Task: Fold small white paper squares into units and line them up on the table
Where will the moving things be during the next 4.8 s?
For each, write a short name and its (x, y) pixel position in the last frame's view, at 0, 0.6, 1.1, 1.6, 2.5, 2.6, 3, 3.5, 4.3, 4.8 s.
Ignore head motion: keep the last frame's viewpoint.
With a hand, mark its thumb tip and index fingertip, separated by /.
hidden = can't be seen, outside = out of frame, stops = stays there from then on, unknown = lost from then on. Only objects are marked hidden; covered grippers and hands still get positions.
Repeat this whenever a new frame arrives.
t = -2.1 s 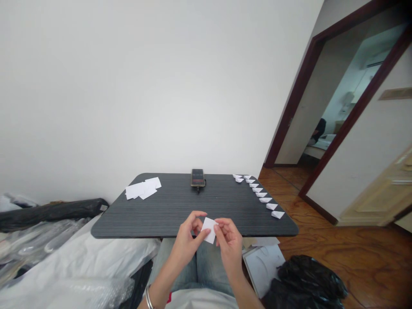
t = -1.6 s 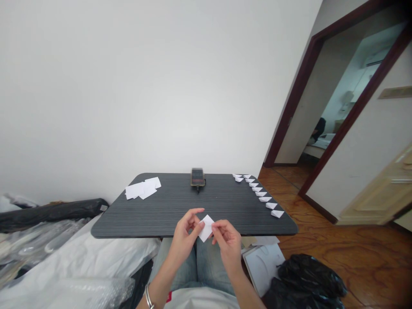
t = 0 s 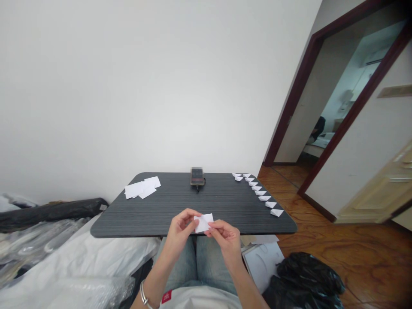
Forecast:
left hand: (201, 219)/(200, 217) (204, 219)/(199, 226) (206, 220)/(200, 227) (206, 220)/(200, 227) (205, 220)/(199, 227) (204, 220)/(199, 226) (205, 219)/(199, 227) (207, 220)/(196, 216) (209, 222)/(203, 213) (205, 215)/(200, 209)
right hand: (209, 228)/(207, 227) (208, 228)/(206, 223) (208, 221)/(206, 230) (208, 224)/(208, 233) (210, 224)/(210, 235) (211, 223)/(210, 235) (208, 226)/(210, 235) (207, 225)/(208, 234) (207, 226)/(209, 236) (205, 227)/(209, 238)

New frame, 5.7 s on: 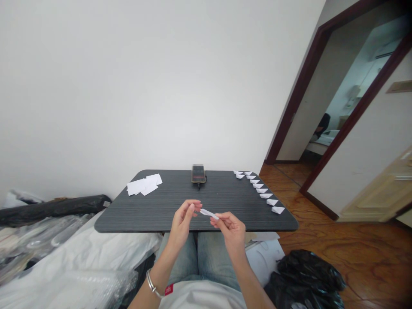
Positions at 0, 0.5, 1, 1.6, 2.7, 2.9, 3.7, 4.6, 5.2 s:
left hand: (195, 205)/(200, 203) (206, 214)/(205, 205) (210, 229)/(207, 225) (208, 218)/(203, 227) (206, 216)/(203, 225) (205, 214)/(201, 224) (206, 215)/(204, 224) (206, 216)/(203, 218) (209, 217)/(202, 216)
right hand: (215, 218)/(214, 220) (215, 224)/(210, 223) (215, 225)/(213, 227) (215, 220)/(214, 227) (212, 220)/(210, 228) (215, 219)/(210, 225) (215, 217)/(212, 227) stops

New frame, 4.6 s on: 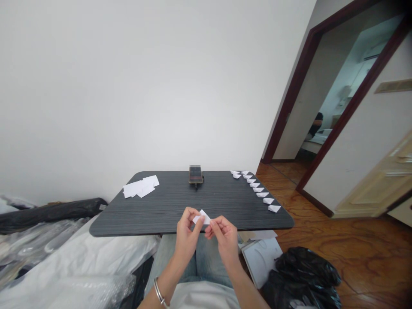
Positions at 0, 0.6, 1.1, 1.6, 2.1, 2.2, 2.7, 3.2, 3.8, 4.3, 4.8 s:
small white folded paper: (203, 217) (203, 217) (205, 217) (204, 218) (204, 221) (204, 221) (202, 221) (206, 222) (207, 220) (211, 225) (209, 221)
left hand: (204, 217)/(200, 220) (206, 218)/(200, 217) (208, 221)/(202, 215) (208, 224)/(201, 211) (209, 226)/(204, 211) (209, 227)/(205, 211) (209, 227)/(205, 212) (204, 228)/(206, 210) (208, 221)/(206, 225) (210, 225)/(213, 227) (212, 229)/(210, 225)

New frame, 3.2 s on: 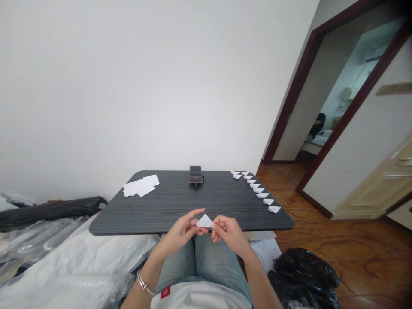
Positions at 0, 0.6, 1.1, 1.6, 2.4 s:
left hand: (204, 227)/(206, 210) (207, 221)/(205, 225) (210, 225)/(212, 227) (212, 229)/(210, 225) (212, 233)/(210, 228)
right hand: (210, 224)/(212, 232) (213, 217)/(213, 222) (214, 220)/(212, 227) (210, 222)/(209, 222) (209, 226)/(213, 228)

